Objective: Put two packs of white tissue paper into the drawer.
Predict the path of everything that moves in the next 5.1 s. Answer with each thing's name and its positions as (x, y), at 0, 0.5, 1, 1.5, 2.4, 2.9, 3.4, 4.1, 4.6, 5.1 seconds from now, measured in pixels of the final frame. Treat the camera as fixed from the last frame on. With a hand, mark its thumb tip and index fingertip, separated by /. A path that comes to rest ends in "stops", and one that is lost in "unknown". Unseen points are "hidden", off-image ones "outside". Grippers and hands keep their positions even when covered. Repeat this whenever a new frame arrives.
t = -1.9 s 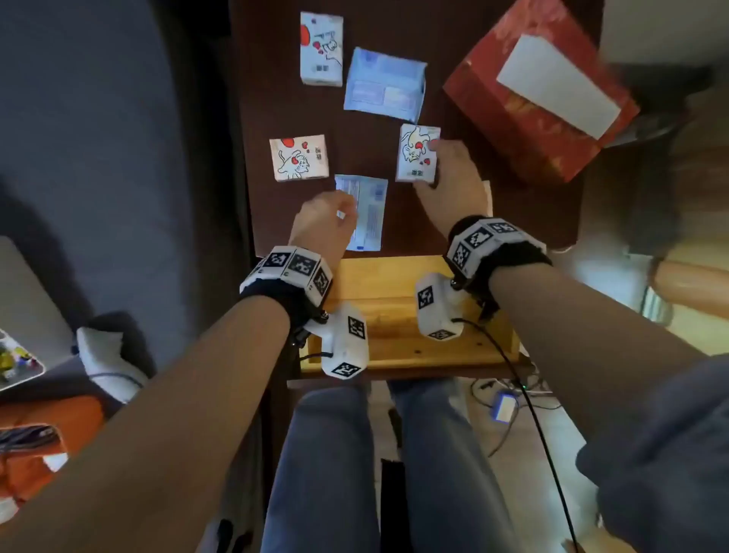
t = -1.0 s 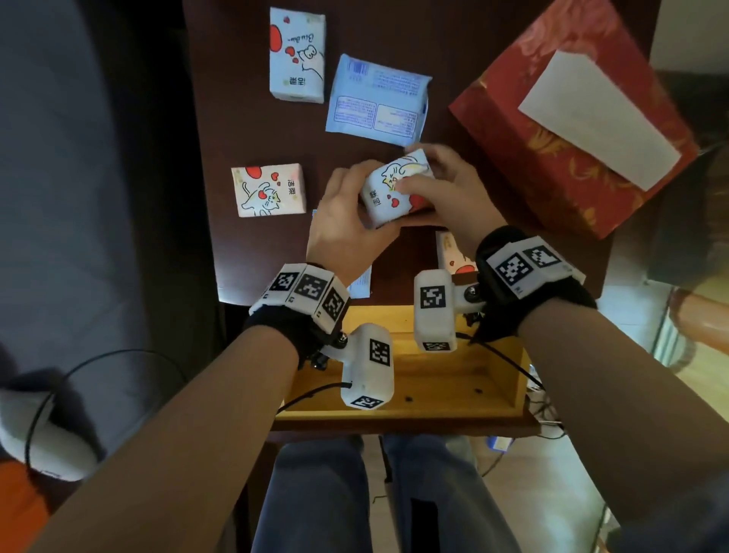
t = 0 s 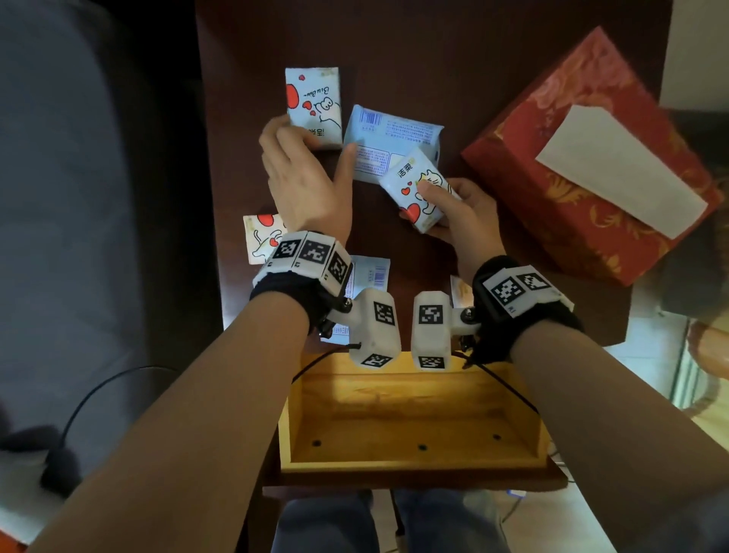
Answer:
bluish-white cartoon tissue pack: (419, 190) (417, 187) (447, 183) (446, 294) (385, 444) (375, 405) (380, 404) (344, 403) stops
bluish-white cartoon tissue pack: (313, 106) (330, 119) (375, 205) (403, 327) (348, 436) (346, 407) (317, 412) stops
left hand: (354, 145)/(314, 145) (345, 150)/(299, 120) (337, 187)/(351, 203) (387, 269)/(382, 310) (346, 425)/(343, 404) (333, 393)/(337, 377) (313, 407)/(318, 399) (285, 400)/(277, 391) stops
right hand: (416, 182)/(426, 186) (416, 182)/(427, 189) (448, 180)/(448, 184) (442, 289)/(441, 290) (385, 445)/(381, 448) (381, 413)/(388, 393) (386, 410)/(401, 387) (348, 401)/(357, 390) (340, 400)/(331, 381) (357, 409)/(348, 396)

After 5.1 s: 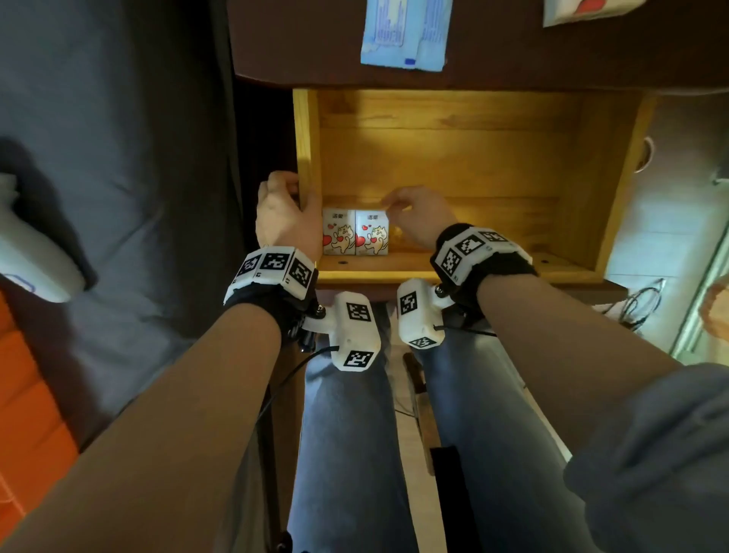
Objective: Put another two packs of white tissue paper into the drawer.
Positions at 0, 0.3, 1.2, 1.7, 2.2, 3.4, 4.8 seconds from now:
pinkish-white cartoon tissue pack: (590, 9) (590, 9) (543, 1) outside outside outside (454, 218)
pinkish-white cartoon tissue pack: outside outside outside outside outside (365, 19) (408, 218)
left hand: (311, 181)/(300, 177) (383, 148)/(386, 145) outside outside outside outside/(363, 16) (406, 208)/(394, 191)
right hand: (393, 209)/(381, 202) (457, 160)/(442, 159) outside outside outside outside (456, 212)/(462, 211)

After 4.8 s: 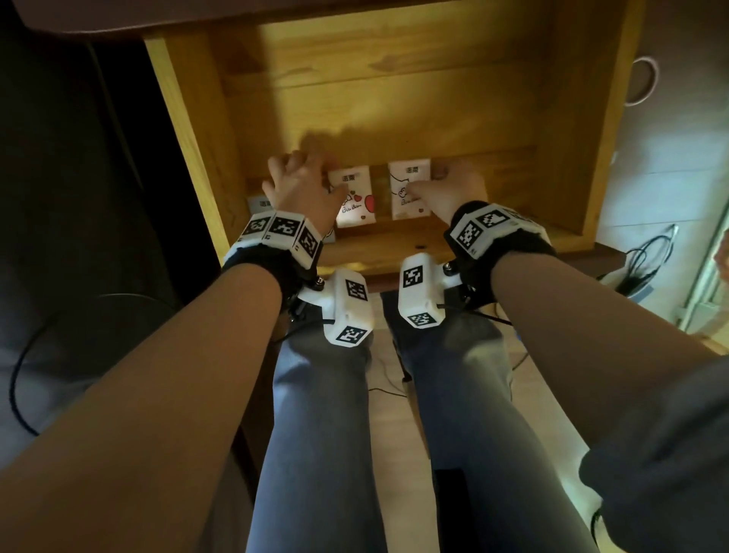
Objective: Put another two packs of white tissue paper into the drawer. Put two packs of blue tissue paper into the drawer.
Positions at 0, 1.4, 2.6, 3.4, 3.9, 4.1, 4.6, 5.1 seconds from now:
pinkish-white cartoon tissue pack: (410, 188) (388, 205) stops
pinkish-white cartoon tissue pack: (353, 196) (346, 210) stops
left hand: (344, 184)/(328, 165) (291, 141)/(315, 126) outside outside outside outside outside outside
right hand: (407, 182)/(418, 179) (397, 143)/(383, 145) outside outside outside outside outside outside

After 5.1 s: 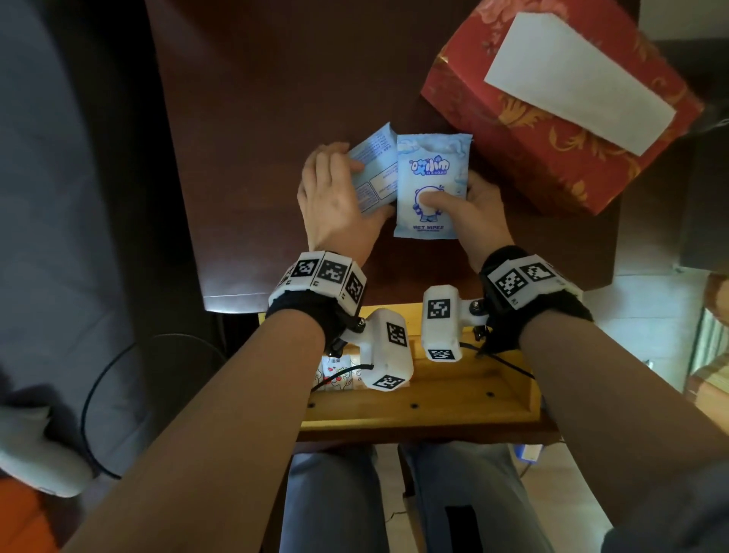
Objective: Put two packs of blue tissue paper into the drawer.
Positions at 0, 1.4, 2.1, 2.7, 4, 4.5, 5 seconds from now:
blue wet wipes pack: (432, 186) (402, 300) (370, 355) (370, 319) stops
blue wet wipes pack: (371, 169) (351, 294) (332, 336) (330, 313) (320, 316) (313, 321) (309, 321)
left hand: (393, 209)/(358, 173) (333, 312)/(327, 292) (316, 350)/(312, 340) (314, 333)/(311, 318) (266, 337)/(266, 335) stops
right hand: (419, 199)/(425, 175) (388, 307)/(386, 299) (367, 359)/(369, 358) (368, 330)/(371, 320) (322, 329)/(335, 335) (321, 330)/(331, 329) (371, 325)/(398, 308)

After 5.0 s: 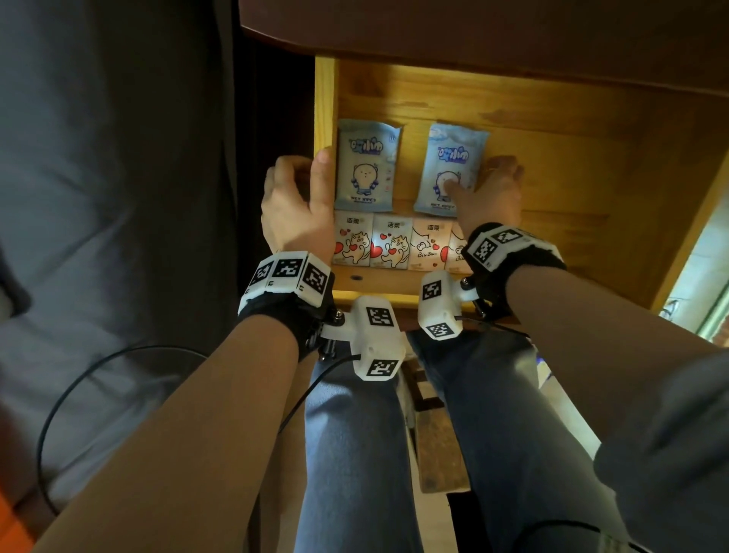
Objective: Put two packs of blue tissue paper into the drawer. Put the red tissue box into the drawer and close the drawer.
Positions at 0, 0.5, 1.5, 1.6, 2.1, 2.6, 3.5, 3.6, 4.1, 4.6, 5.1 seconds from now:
blue wet wipes pack: (451, 170) (425, 170) (400, 159) stops
red tissue box: outside outside outside outside outside outside outside outside (728, 261) (685, 214) (641, 194)
left hand: (319, 152)/(312, 164) (318, 151)/(314, 166) (651, 80)/(657, 90) outside/(728, 41) outside outside outside/(647, 213) outside/(634, 223) outside/(611, 269) (672, 253)/(581, 239) (631, 237)/(558, 222)
right hand: (449, 182)/(488, 164) (425, 179)/(457, 164) (682, 131)/(656, 138) outside/(727, 123) outside outside outside/(726, 220) outside/(713, 243) outside/(678, 316) outside/(691, 288) (668, 268)/(659, 266)

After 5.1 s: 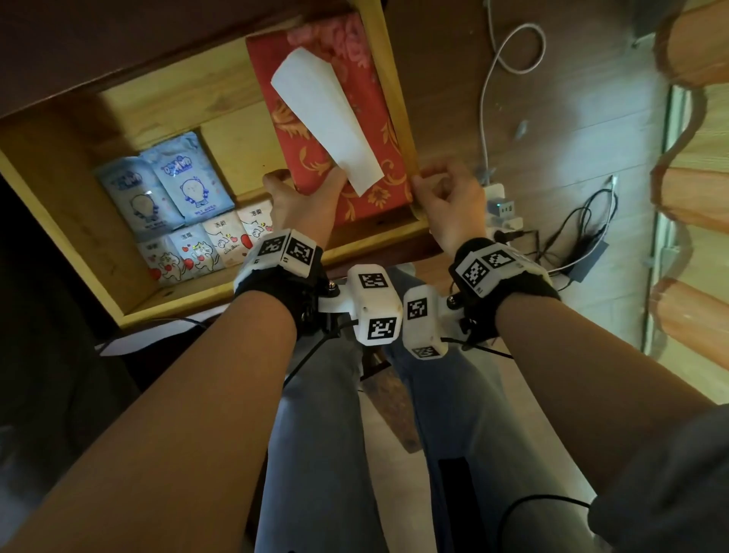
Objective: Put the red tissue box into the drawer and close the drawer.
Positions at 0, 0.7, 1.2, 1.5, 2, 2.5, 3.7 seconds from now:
red tissue box: (329, 123) (336, 138) (336, 140) (333, 144) (333, 144) (333, 144) hidden
wooden drawer: (216, 160) (216, 160) (216, 160) (216, 160) (212, 184) (185, 147) (216, 75)
left hand: (341, 166)/(294, 177) (350, 183)/(301, 176) (348, 199)/(314, 196) (302, 216)/(286, 212) (290, 284)/(288, 314) (231, 247)/(235, 231) (133, 97)/(154, 111)
right hand: (414, 174)/(420, 174) (413, 173)/(421, 172) (414, 172)/(421, 172) (380, 204)/(385, 208) (337, 272)/(347, 248) (300, 204)/(315, 205) (238, 66)/(265, 82)

